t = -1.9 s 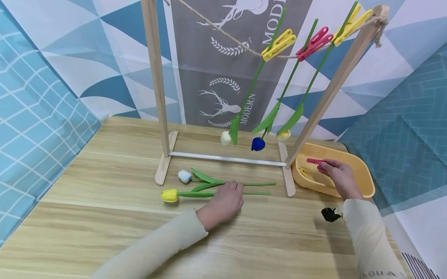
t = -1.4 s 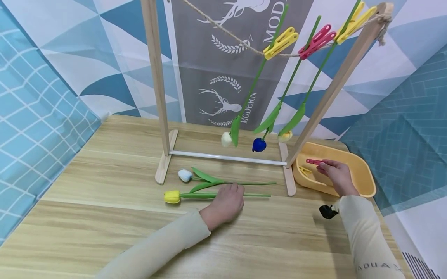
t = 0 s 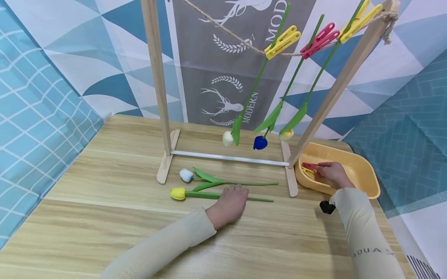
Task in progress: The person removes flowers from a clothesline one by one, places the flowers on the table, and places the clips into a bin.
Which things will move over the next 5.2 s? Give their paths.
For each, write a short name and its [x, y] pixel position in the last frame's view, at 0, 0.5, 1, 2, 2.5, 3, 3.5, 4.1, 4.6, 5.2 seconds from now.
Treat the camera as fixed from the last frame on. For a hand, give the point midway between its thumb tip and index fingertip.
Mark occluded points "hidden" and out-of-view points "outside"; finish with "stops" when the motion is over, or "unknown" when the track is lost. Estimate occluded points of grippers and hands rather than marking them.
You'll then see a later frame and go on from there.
yellow tulip: [212, 196] [211, 198] [217, 204] stops
left hand: [239, 199] [239, 197] [238, 198] [225, 188] [214, 174] [207, 162] [207, 148] [210, 130] [217, 116] [233, 99]
right hand: [316, 167] [314, 169] [313, 169] [311, 170] [315, 161] [313, 150] [308, 143] [298, 131] [297, 102] [298, 62]

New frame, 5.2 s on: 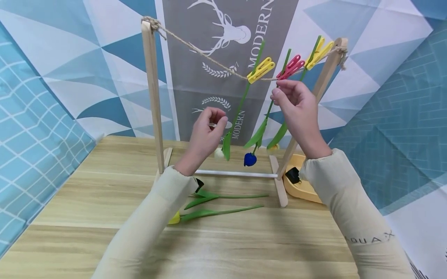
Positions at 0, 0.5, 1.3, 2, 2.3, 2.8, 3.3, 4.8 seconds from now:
yellow clothespin: [261, 70] [261, 70] [260, 70] [260, 71] [261, 71] [261, 72] [262, 73] [279, 68]
left hand: [222, 116] [231, 102] [237, 101] [243, 100] [246, 102] [245, 103] [243, 102] [234, 107]
right hand: [274, 84] [269, 63] [264, 58] [264, 56] [264, 58] [265, 61] [266, 63] [286, 59]

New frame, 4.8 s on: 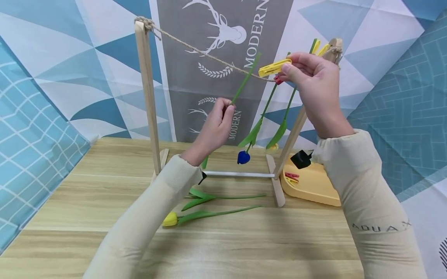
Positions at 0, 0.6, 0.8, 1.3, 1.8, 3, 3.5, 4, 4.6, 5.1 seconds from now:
cream white tulip: [230, 107] [235, 117] [237, 126] [236, 138] [230, 151] [212, 167] [210, 177] [207, 186] [204, 196] [202, 205]
yellow clothespin: [275, 68] [296, 76] [301, 82] [311, 96] [315, 112] [312, 146] [306, 156] [302, 164] [296, 169] [294, 171]
left hand: [230, 108] [233, 122] [237, 129] [238, 140] [239, 151] [235, 171] [231, 182] [229, 190] [225, 203] [224, 211]
right hand: [281, 59] [305, 67] [310, 74] [321, 90] [324, 108] [317, 144] [311, 153] [306, 163] [301, 168] [299, 172]

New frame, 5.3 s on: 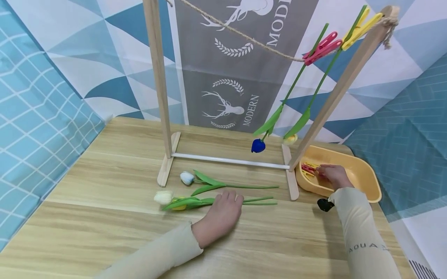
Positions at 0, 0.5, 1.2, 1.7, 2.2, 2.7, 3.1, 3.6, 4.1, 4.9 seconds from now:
cream white tulip: [212, 202] [210, 206] [211, 217] [213, 216] [212, 215] [212, 228] stops
left hand: [233, 207] [231, 213] [232, 222] [230, 222] [230, 221] [230, 221] [226, 213] [221, 186] [219, 160] [233, 125]
right hand: [318, 168] [317, 168] [318, 168] [320, 167] [320, 167] [321, 162] [319, 153] [320, 145] [316, 134] [327, 91]

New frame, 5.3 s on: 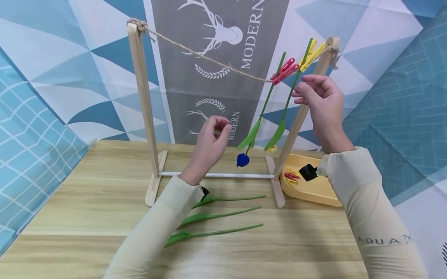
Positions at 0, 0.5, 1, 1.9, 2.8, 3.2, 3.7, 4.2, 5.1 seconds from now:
dark blue tulip: [261, 116] [261, 116] [261, 116] [261, 114] [263, 108] [263, 106] [261, 104] [253, 106] [214, 147]
red clothespin: [285, 71] [285, 71] [285, 71] [284, 71] [285, 71] [286, 71] [287, 71] [295, 60] [303, 97]
left hand: [225, 125] [237, 112] [247, 102] [259, 96] [269, 100] [267, 98] [267, 97] [254, 105] [237, 142]
right hand: [298, 79] [297, 64] [291, 60] [285, 62] [286, 64] [287, 66] [290, 66] [301, 55] [309, 96]

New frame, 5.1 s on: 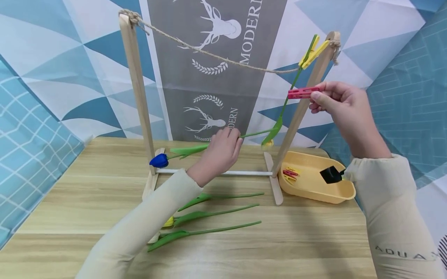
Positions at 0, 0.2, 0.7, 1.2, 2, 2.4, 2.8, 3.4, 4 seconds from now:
dark blue tulip: [212, 145] [208, 151] [202, 161] [203, 169] [207, 176] [209, 177] [209, 177] [211, 178] [212, 179]
red clothespin: [303, 93] [306, 105] [306, 137] [304, 159] [305, 174] [304, 177] [303, 178] [302, 180] [302, 182]
left hand: [235, 140] [231, 147] [225, 160] [225, 170] [228, 178] stops
right hand: [310, 92] [312, 106] [311, 138] [309, 159] [308, 174] [307, 177] [304, 178] [302, 181] [303, 185]

